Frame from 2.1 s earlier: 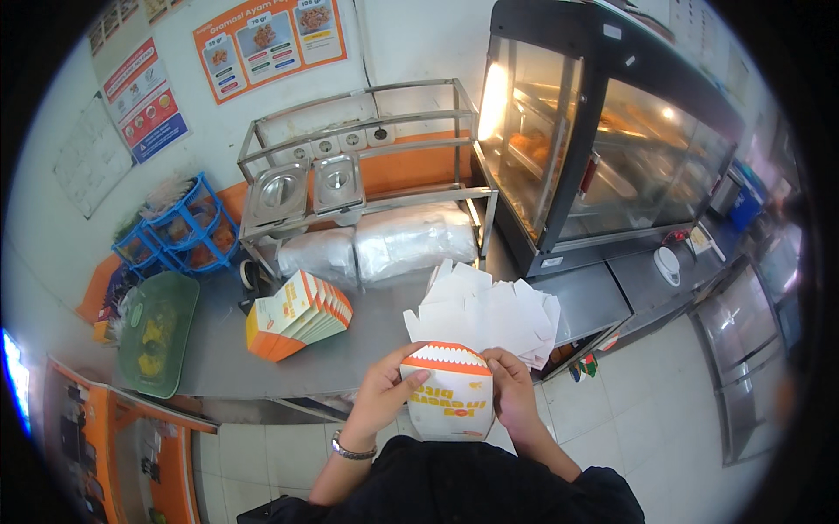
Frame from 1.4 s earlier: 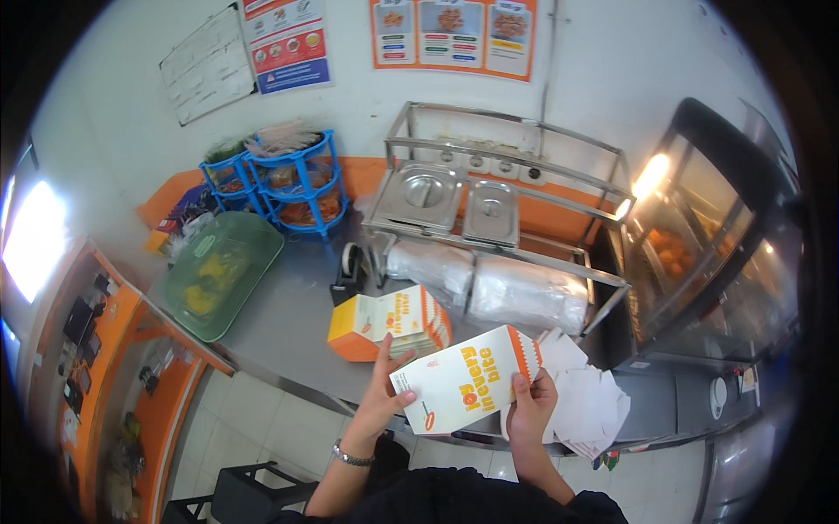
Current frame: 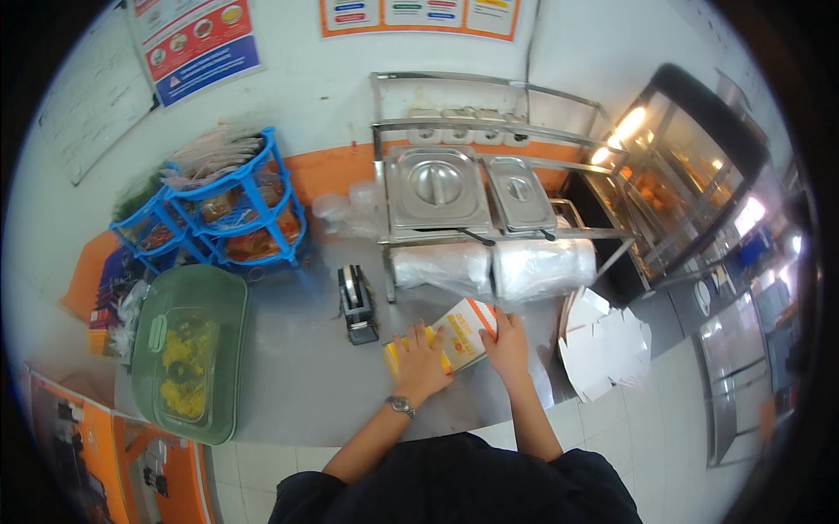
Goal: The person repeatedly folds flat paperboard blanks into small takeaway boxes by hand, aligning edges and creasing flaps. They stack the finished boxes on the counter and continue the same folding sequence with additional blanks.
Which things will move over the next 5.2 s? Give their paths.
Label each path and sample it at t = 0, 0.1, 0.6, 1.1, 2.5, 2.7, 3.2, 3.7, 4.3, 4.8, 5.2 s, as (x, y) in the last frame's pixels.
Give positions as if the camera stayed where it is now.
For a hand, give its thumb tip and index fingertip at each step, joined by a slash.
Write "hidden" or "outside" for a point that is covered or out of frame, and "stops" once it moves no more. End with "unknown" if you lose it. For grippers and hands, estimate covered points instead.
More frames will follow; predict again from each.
printed paperboard takeaway box: (443, 341) (445, 340) (444, 338) (456, 360) stops
printed paperboard takeaway box: (604, 346) (604, 346) (602, 349) (659, 340) (659, 397) (667, 418) (665, 418) (663, 420) (662, 419) (650, 430) (659, 431)
left hand: (450, 376)/(439, 328) (448, 373)/(438, 326) (442, 377)/(427, 325) (505, 372)/(471, 335) (613, 415)/(616, 410) (628, 415)/(630, 406) (636, 417)/(645, 404) (636, 427)/(643, 408) (585, 440)/(598, 411) (613, 417)/(608, 409) (629, 426)/(631, 418)
right hand: (487, 331)/(499, 308) (499, 335)/(515, 314) (548, 372)/(564, 364) (664, 359)/(664, 353) (646, 417)/(651, 415) (658, 406)/(665, 400) (651, 419)/(660, 413) (644, 423)/(655, 417) (663, 384)/(665, 363) (641, 420)/(644, 413) (638, 426)/(646, 427)

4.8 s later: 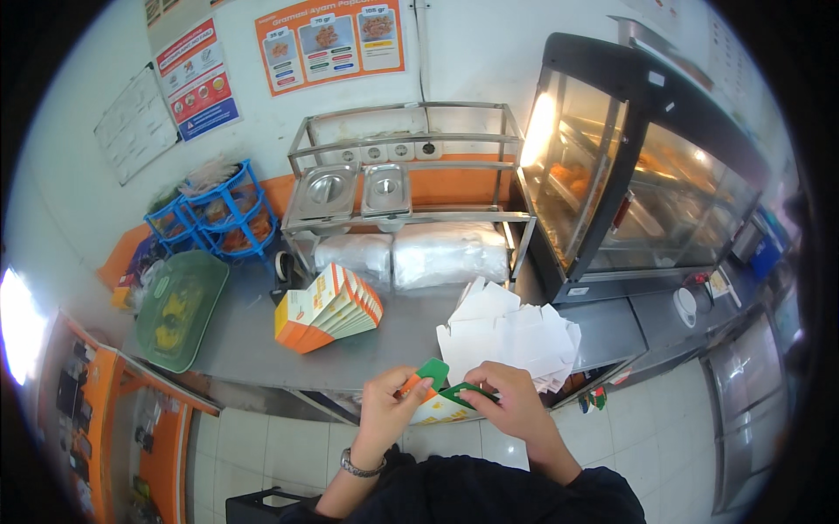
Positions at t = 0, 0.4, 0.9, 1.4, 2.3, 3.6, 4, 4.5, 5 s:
printed paperboard takeaway box: (443, 397) (449, 400) (446, 409) (437, 392) (449, 433) (388, 407) (394, 402) (412, 420) (423, 371)
left hand: (424, 381)/(424, 373) (434, 394)/(438, 385) (433, 413)/(442, 401) (428, 406)/(448, 390) (440, 419)/(467, 393) (424, 409)/(428, 410) (423, 417)/(435, 416) (431, 423)/(427, 423) (456, 406)/(450, 403)
right hand: (465, 397)/(466, 388) (461, 404)/(461, 403) (456, 413)/(466, 415) (448, 422)/(447, 416) (445, 424)/(445, 422) (453, 421)/(448, 418) (456, 428)/(450, 427) (451, 415)/(446, 401) (446, 376)/(464, 357)

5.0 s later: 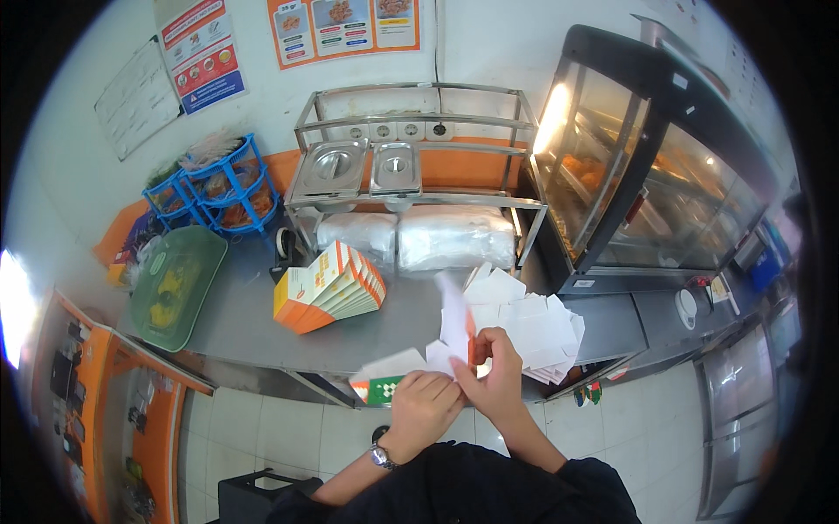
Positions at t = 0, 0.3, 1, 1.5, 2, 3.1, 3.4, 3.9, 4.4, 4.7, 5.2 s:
printed paperboard takeaway box: (430, 356) (443, 366) (431, 359) (426, 334) (444, 357) (453, 349) (459, 355) (467, 333) (411, 374) (406, 364) (397, 363)
left hand: (462, 395)/(457, 391) (411, 352)/(418, 349) (432, 365)/(433, 355) (431, 373)/(428, 350) (375, 362)/(391, 352) (444, 389)/(460, 374) (439, 398)/(446, 387) (454, 398)/(444, 390) (457, 377)/(453, 360) (427, 361)/(422, 351) (439, 375)/(437, 366)
right hand: (453, 363)/(473, 344) (453, 370)/(456, 371) (446, 367)/(451, 361) (439, 367)/(439, 357) (491, 338)/(492, 315) (461, 387)/(466, 386) (459, 396)/(464, 385) (484, 359)/(495, 355) (477, 358)/(481, 355) (463, 367)/(467, 361) (453, 377)/(456, 368)

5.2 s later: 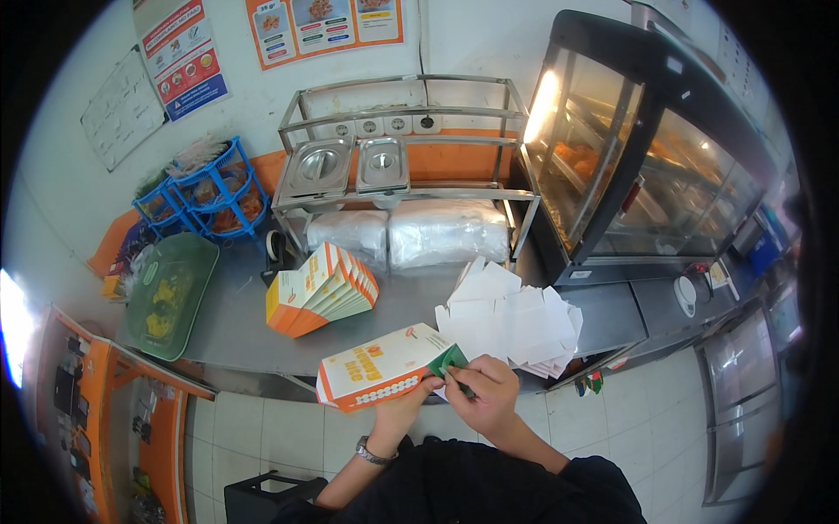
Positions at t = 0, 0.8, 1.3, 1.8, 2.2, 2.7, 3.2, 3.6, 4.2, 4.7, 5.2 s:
printed paperboard takeaway box: (389, 367) (379, 367) (377, 382) (266, 304) (222, 296) (204, 269) (207, 264) (259, 263) (313, 284) (314, 286) (315, 306)
left hand: (433, 376)/(431, 367) (436, 370)/(433, 355) (382, 386)/(389, 385) (274, 314)/(285, 315) (250, 307)/(257, 295) (228, 304)/(221, 262) (244, 289)/(209, 274) (283, 324)/(273, 291) (311, 322)/(310, 279) (335, 327)/(329, 285) (331, 345)/(325, 307)
right hand: (448, 379)/(450, 370) (422, 389)/(425, 349) (427, 346)/(433, 308) (319, 308)/(325, 274) (270, 308)/(275, 284) (267, 278)/(276, 258) (260, 285)/(262, 272) (324, 264)/(333, 244) (380, 291)/(397, 277) (381, 296)/(399, 277) (361, 324)/(357, 299)

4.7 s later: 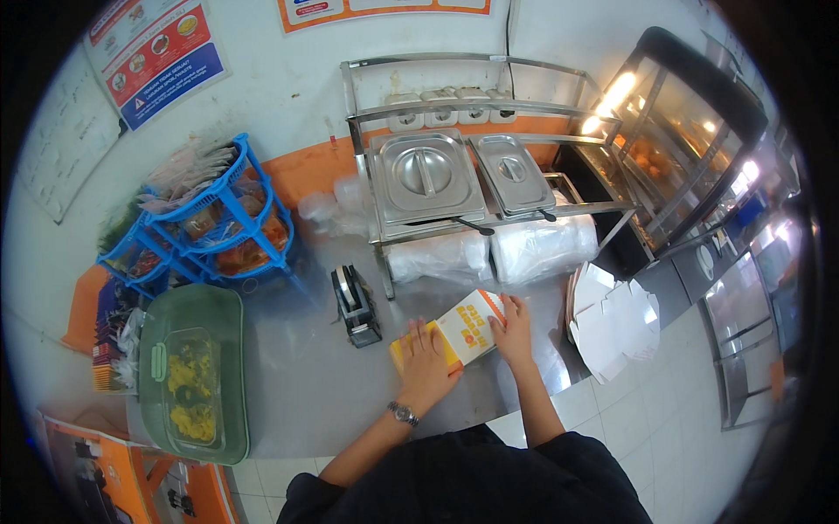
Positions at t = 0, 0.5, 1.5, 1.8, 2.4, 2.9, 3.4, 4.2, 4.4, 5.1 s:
printed paperboard takeaway box: (448, 337) (447, 358) (434, 352) stops
printed paperboard box blank: (613, 321) (613, 321) (607, 323) (607, 323) (683, 308) (688, 352) (664, 465) hidden outside outside
left hand: (457, 368)/(440, 322) (455, 388)/(436, 348) (473, 371)/(447, 351) (543, 372)/(534, 353) (630, 385)/(624, 361) (660, 398)/(663, 380) (639, 476)/(632, 459) outside outside outside
right hand: (493, 318)/(507, 294) (469, 352)/(461, 326) (552, 366)/(564, 353) (555, 361)/(565, 354) (698, 342)/(697, 337) (663, 393)/(675, 364) (650, 453)/(658, 457) outside outside outside

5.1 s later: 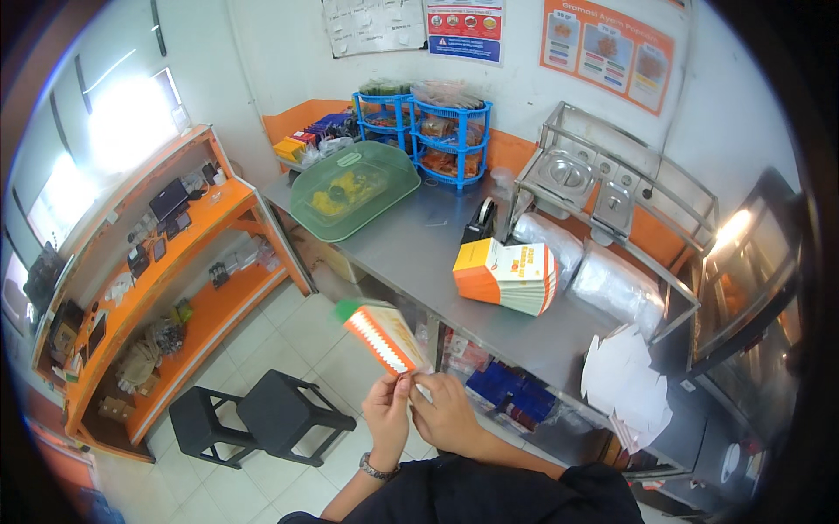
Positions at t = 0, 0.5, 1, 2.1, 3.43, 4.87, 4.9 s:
printed paperboard box blank: (385, 341) (428, 362) (409, 378) (440, 373) (446, 386) (445, 360) (443, 360)
left hand: (403, 384)/(406, 371) (355, 363)/(373, 352) (394, 370)/(391, 377) (404, 371)/(399, 364) (472, 398)/(474, 393) (437, 366)/(429, 362) (440, 366)/(432, 361)
right hand: (419, 405)/(404, 379) (459, 342)/(452, 344) (424, 374)/(426, 367) (474, 369)/(466, 348) (486, 391)/(487, 385) (454, 351)/(463, 348) (453, 351)/(463, 348)

